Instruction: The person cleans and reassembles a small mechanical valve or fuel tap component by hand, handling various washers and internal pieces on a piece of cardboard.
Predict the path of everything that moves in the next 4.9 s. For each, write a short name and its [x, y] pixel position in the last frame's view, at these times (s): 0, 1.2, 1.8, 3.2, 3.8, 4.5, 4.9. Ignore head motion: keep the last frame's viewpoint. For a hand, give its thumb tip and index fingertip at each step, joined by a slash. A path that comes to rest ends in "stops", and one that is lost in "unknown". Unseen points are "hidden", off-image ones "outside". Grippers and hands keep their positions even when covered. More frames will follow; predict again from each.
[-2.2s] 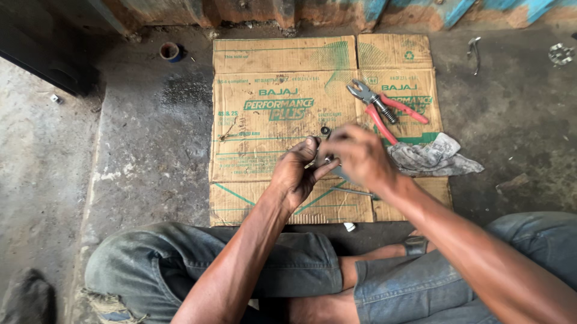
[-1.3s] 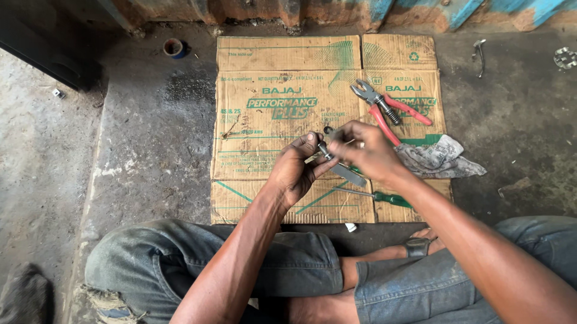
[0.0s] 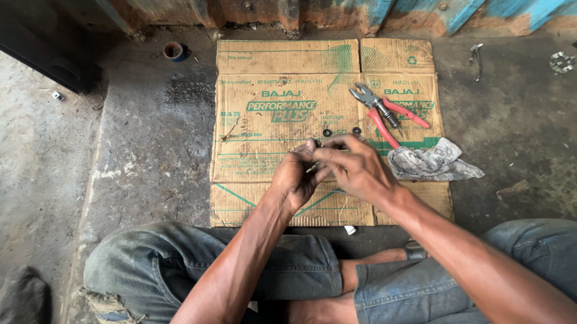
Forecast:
left hand: [308, 141]/[316, 148] [307, 134]/[314, 137] [309, 143]/[315, 139] [306, 138]/[315, 137] [320, 142]/[321, 145] [326, 146]/[327, 149] [333, 153]/[332, 156]
right hand: [331, 162]/[314, 156] [334, 152]/[323, 145] [334, 151]/[316, 148] [331, 160]/[314, 156] [332, 137]/[331, 143] [335, 143]/[340, 149] [342, 139]/[344, 141]

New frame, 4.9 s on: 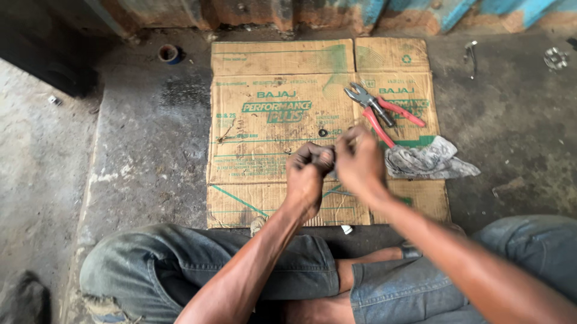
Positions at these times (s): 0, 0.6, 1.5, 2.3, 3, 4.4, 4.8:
left hand: [330, 153]/[330, 156] [344, 161]/[342, 165] [316, 152]/[318, 146] [310, 144]/[312, 148] [309, 141]/[317, 140] [317, 163]/[319, 144] [319, 171]/[320, 148]
right hand: [340, 140]/[342, 142] [351, 136]/[354, 142] [333, 163]/[316, 163] [342, 154]/[322, 155] [348, 142]/[335, 136] [345, 158]/[324, 156] [344, 153]/[322, 159]

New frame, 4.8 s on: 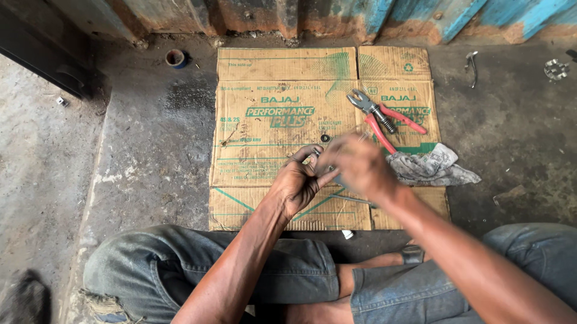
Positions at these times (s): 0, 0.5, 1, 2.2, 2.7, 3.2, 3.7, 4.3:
left hand: [318, 175]/[320, 152] [319, 170]/[318, 152] [316, 154]/[321, 149] [315, 156]/[318, 149] [315, 152]/[318, 153] [312, 147]/[318, 146] [312, 149]/[315, 145] [313, 144]/[317, 144]
right hand: [344, 157]/[322, 162] [345, 157]/[323, 161] [365, 129]/[355, 126] [338, 154]/[317, 157] [346, 143]/[326, 145] [342, 148]/[324, 147] [337, 156]/[321, 156] [347, 140]/[333, 137]

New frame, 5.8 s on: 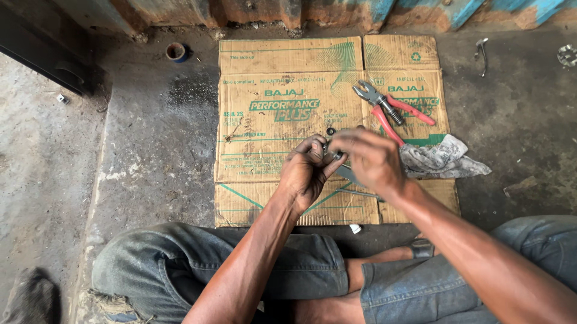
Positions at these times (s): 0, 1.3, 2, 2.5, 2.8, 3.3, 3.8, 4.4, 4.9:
right hand: [351, 142]/[332, 144] [352, 146]/[331, 151] [359, 137]/[338, 137] [350, 140]/[334, 140] [356, 147]/[335, 148] [346, 154]/[327, 160] [353, 142]/[333, 143] [360, 137]/[338, 137] [344, 155]/[322, 163]

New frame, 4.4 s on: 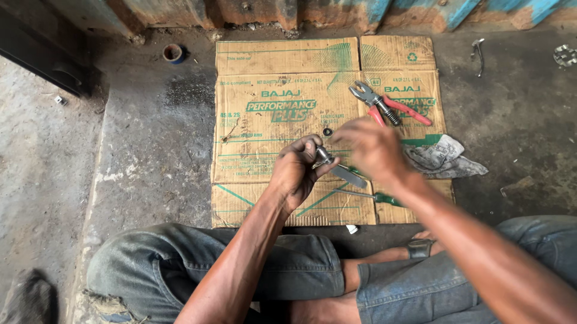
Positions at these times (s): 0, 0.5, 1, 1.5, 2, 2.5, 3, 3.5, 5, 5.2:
small metal valve piston: [324, 154] [318, 155] [320, 160] [318, 161] [314, 160] [318, 165] [312, 159] [314, 164] [326, 160] [329, 162]
left hand: [313, 144]/[321, 147] [315, 142]/[322, 138] [317, 155]/[318, 147] [312, 157]/[315, 150] [312, 152]/[312, 148] [313, 156]/[308, 152] [310, 156]/[311, 150] [309, 158]/[310, 151] [319, 158]/[322, 148] [320, 152]/[331, 146]
right hand: [357, 137]/[335, 137] [341, 155]/[319, 163] [340, 150]/[317, 155] [343, 149]/[323, 152] [339, 170]/[318, 172] [333, 162]/[317, 166] [326, 164]/[313, 167] [340, 154]/[318, 154] [342, 150]/[325, 156] [340, 144]/[326, 149]

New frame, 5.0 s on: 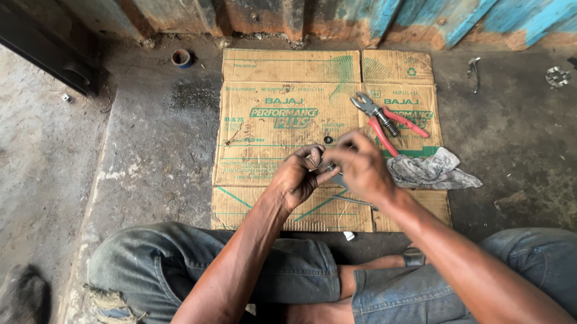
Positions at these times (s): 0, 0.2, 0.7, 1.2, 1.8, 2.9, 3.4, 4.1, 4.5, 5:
left hand: [318, 160]/[321, 151] [320, 155]/[330, 150] [314, 148]/[323, 150] [308, 138]/[325, 140] [313, 143]/[325, 147] [320, 160]/[321, 149] [319, 163]/[322, 149] [312, 147]/[320, 143] [313, 153]/[316, 146] [307, 147]/[313, 147]
right hand: [341, 154]/[324, 159] [340, 147]/[325, 152] [361, 142]/[343, 138] [354, 132]/[346, 138] [343, 149]/[331, 145] [341, 157]/[327, 152] [344, 156]/[324, 160] [334, 148]/[333, 144] [335, 162]/[318, 162] [323, 167]/[319, 160]

